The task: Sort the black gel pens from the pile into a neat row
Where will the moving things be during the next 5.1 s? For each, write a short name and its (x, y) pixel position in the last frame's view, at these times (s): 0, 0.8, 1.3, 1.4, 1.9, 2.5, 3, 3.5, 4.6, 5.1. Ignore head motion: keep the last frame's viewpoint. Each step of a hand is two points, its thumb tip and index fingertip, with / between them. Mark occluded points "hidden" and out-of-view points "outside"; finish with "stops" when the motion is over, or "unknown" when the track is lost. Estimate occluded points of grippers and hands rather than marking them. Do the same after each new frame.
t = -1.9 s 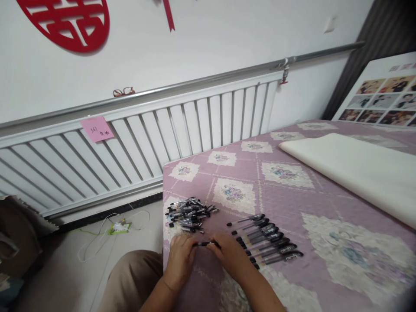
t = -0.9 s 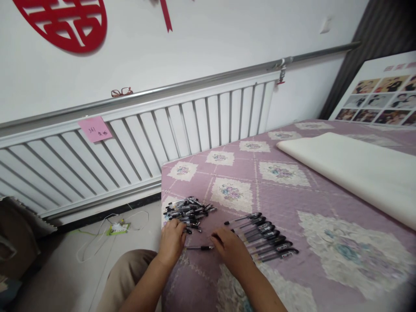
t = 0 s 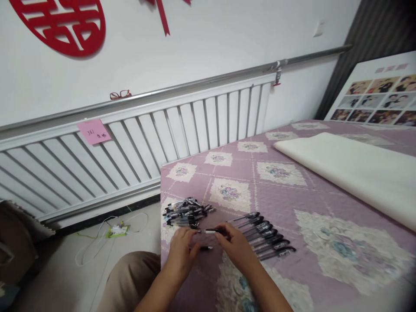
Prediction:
black gel pen: (202, 248) (194, 243) (195, 246) (195, 246) (195, 246) (209, 229) (239, 210) (245, 216) (243, 221) (240, 221)
clear pen cap with black clip: (212, 231) (214, 235) (205, 243) (204, 243) (202, 243) (217, 224) (246, 207) (251, 214) stops
left hand: (196, 243)/(199, 232) (191, 246)/(196, 244) (193, 250)/(197, 246) (193, 250)/(197, 247) (193, 251)/(197, 246) (206, 232)/(210, 229) (236, 212)/(238, 214) (243, 216)/(244, 218) (232, 218)/(233, 214) (238, 261)/(225, 234)
right hand: (216, 233)/(213, 231) (219, 235)/(215, 232) (210, 243)/(205, 243) (210, 244)/(204, 243) (208, 243)/(202, 243) (237, 222)/(233, 219) (286, 212)/(283, 212) (293, 212)/(289, 213) (296, 214)/(290, 213) (272, 214)/(265, 210)

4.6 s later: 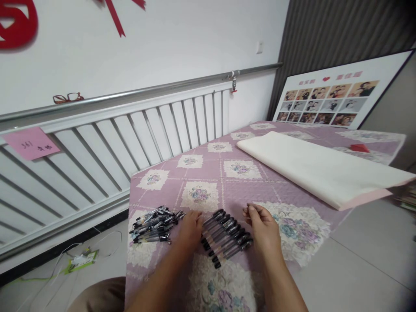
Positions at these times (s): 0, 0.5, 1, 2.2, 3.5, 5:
left hand: (201, 219)/(202, 214) (207, 262)/(195, 237) (210, 258)/(198, 235) (157, 257)/(158, 237) (158, 255)/(160, 237) (155, 249)/(162, 246)
right hand: (249, 206)/(246, 205) (232, 208)/(228, 205) (222, 209)/(222, 204) (189, 231)/(184, 230) (172, 245)/(168, 244) (177, 250)/(180, 246)

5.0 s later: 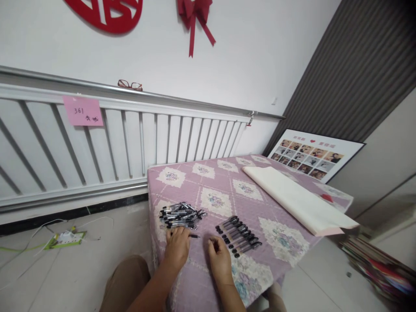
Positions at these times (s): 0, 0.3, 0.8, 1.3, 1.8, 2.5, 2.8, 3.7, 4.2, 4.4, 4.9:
black gel pen: (190, 235) (190, 234) (193, 239) stops
left hand: (188, 237)/(192, 235) (188, 236)/(194, 232) (191, 242)/(197, 240) stops
right hand: (210, 240)/(208, 238) (211, 240)/(209, 237) (211, 243)/(210, 239) (208, 244)/(206, 241) (205, 246)/(202, 243) (202, 245)/(200, 246) (202, 242)/(200, 246) (202, 245)/(200, 246) (202, 246)/(200, 243) (202, 245)/(200, 247) (202, 245)/(200, 243)

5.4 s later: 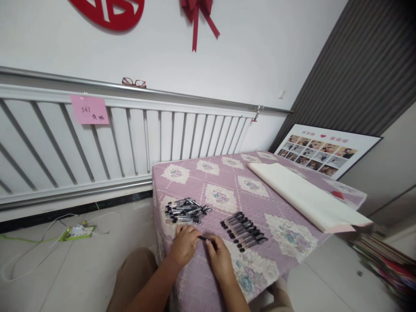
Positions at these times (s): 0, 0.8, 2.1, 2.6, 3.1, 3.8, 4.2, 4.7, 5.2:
black gel pen: (198, 237) (199, 237) (189, 224) (190, 222) (193, 224) (197, 229) (198, 231) (200, 233) (208, 243)
clear pen cap with black clip: hidden hidden (205, 213) (204, 214) (212, 221) (214, 230) (211, 232) (209, 232) (217, 235)
left hand: (197, 238)/(204, 237) (197, 237)/(203, 235) (188, 227)/(192, 223) (189, 225)/(192, 222) (190, 228)/(195, 225) (192, 232)/(198, 229) (193, 234)/(199, 231) (194, 236)/(201, 234) (205, 249)/(209, 245)
right hand: (208, 240)/(206, 239) (209, 239)/(206, 239) (207, 218)/(203, 213) (206, 216)/(203, 212) (213, 222)/(212, 220) (218, 230)/(216, 229) (216, 231)/(214, 225) (212, 232)/(210, 226) (216, 234)/(217, 225)

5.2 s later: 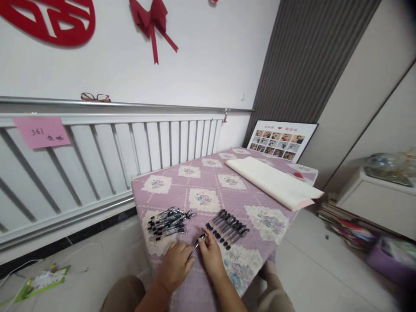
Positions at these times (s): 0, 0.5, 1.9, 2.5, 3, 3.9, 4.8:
black gel pen: (194, 249) (195, 257) (218, 217) stops
clear pen cap with black clip: (201, 238) (206, 243) (224, 211) stops
left hand: (191, 256)/(195, 251) (183, 244)/(187, 244) (183, 241)/(188, 244) (176, 240)/(179, 230) (177, 241)/(179, 230) (176, 240)/(178, 232) (178, 242)/(184, 238)
right hand: (200, 237)/(201, 228) (205, 239)/(206, 234) (228, 208)/(230, 207) (193, 225)/(189, 224) (188, 232)/(186, 226) (190, 235)/(186, 233) (198, 235)/(195, 233)

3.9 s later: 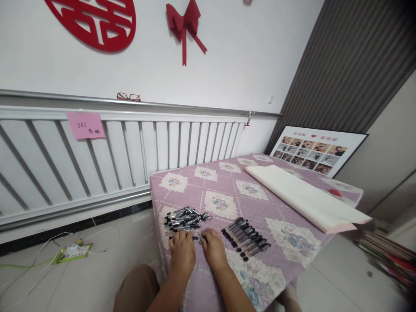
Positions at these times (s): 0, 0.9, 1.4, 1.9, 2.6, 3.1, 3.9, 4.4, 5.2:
black gel pen: (187, 237) (195, 240) (199, 244) stops
left hand: (190, 241)/(193, 233) (192, 243)/(199, 241) (197, 245)/(202, 244) (197, 245)/(202, 245) (197, 246)/(203, 246) (198, 247)/(203, 246) (198, 247)/(204, 247) (197, 247)/(203, 247) (197, 246)/(203, 244)
right hand: (205, 239)/(200, 236) (214, 241)/(211, 238) (211, 246)/(209, 244) (210, 246)/(208, 244) (210, 248)/(207, 246) (209, 249)/(206, 247) (206, 248)/(204, 250) (207, 249)/(205, 246) (210, 247)/(207, 247)

